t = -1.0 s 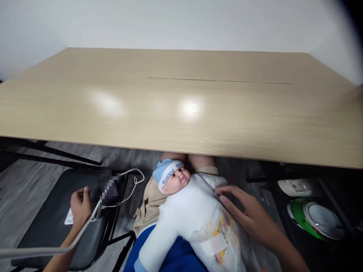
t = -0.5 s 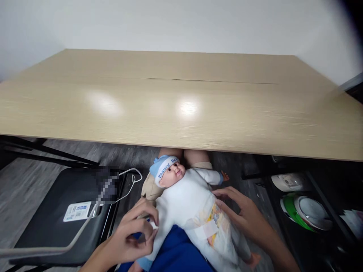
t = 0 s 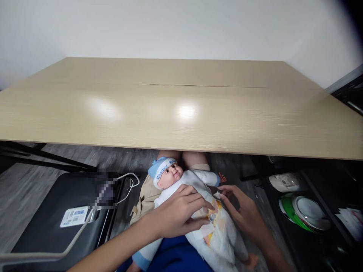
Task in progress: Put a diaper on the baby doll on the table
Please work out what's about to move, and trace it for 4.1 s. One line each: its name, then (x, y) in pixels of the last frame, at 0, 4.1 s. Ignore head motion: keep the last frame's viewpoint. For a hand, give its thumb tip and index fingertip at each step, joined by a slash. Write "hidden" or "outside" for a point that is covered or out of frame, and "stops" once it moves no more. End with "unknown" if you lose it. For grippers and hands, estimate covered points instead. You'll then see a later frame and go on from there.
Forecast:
baby doll in white outfit: (192, 206) (182, 205)
white disposable diaper: (213, 223) (199, 161)
left hand: (212, 225)/(213, 211) (242, 262)/(240, 235)
right hand: (222, 194)/(219, 189) (223, 165)/(222, 159)

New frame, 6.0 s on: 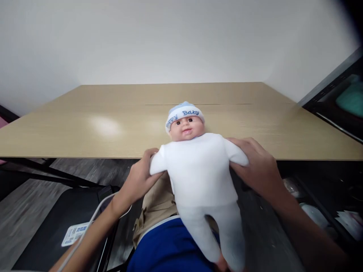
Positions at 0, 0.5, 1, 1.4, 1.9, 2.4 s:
baby doll in white outfit: (201, 178) (194, 159) (185, 132) (181, 112) (180, 101) (179, 99)
left hand: (163, 170)/(159, 154) (163, 148)/(160, 138) (160, 127)/(155, 124) (162, 108)/(156, 103) (158, 102)/(155, 96) (152, 104)/(149, 97)
right hand: (229, 158)/(224, 144) (223, 150)/(225, 142) (208, 127)/(210, 126) (203, 111)/(203, 106) (199, 101)/(203, 99) (202, 104)/(208, 98)

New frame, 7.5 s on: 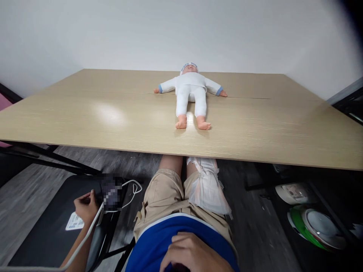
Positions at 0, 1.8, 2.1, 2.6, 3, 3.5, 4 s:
right hand: outside (160, 253)/(161, 254) (172, 234)/(168, 230) (185, 220)/(184, 227) (183, 212)/(179, 215) (183, 206)/(180, 206) (188, 207)/(186, 210)

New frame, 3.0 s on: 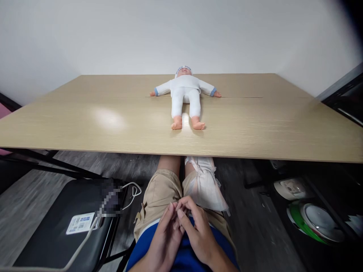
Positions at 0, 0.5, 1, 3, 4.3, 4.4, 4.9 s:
left hand: (175, 203)/(182, 204) (175, 203)/(177, 201) (173, 204)/(173, 211) (100, 187)/(110, 185) (104, 184)/(98, 186) (100, 183)/(97, 186) (154, 209)/(154, 214)
right hand: (179, 209)/(176, 212) (180, 204)/(177, 204) (184, 205)/(183, 207) (173, 227)/(186, 237) (173, 226)/(186, 235) (175, 224)/(187, 234) (221, 185)/(222, 186)

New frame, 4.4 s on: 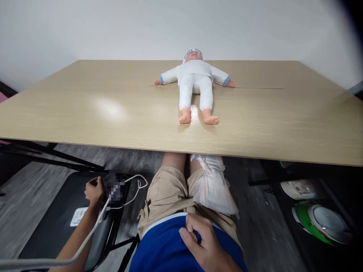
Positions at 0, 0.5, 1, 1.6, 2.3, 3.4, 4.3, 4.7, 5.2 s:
baby doll in white outfit: (195, 76) (195, 76) (195, 76) (195, 76) (195, 76) (190, 66) (191, 68) (188, 63) (188, 71)
white disposable diaper: (213, 187) (213, 187) (218, 190) (223, 186) (198, 167) (196, 143) (190, 110) (188, 94) (188, 94)
left hand: (102, 177)/(99, 179) (158, 208)/(158, 213) (219, 186)/(209, 186) (215, 185)/(203, 185) (182, 169)/(180, 169) (204, 87)/(217, 79) (204, 45)/(208, 34) (197, 78)/(203, 65) (167, 108)/(179, 99)
right hand: (182, 228)/(196, 240) (231, 185)/(231, 186) unknown

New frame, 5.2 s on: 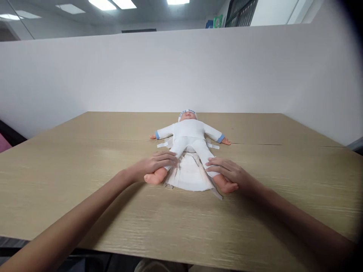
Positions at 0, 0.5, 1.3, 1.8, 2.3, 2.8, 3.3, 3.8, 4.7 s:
baby doll in white outfit: (189, 136) (190, 135) (190, 144) stops
white disposable diaper: (190, 171) (190, 171) (191, 142) (189, 147) (193, 155) (190, 157) (191, 156) (186, 155) (185, 159)
left hand: (167, 179)/(180, 170) (161, 174)/(181, 172) (185, 129)/(179, 136) (184, 131)/(184, 137) (192, 129)/(190, 131) (209, 154)/(207, 146) (206, 154)/(205, 127) (169, 152)/(164, 145) (178, 137)/(178, 140)
right hand: (221, 173)/(206, 172) (224, 173)/(208, 169) (206, 134)/(204, 139) (200, 136)/(198, 139) (218, 156)/(223, 157) (217, 152)/(228, 161) (199, 140)/(199, 142) (188, 143)/(187, 145) (180, 139)/(186, 145)

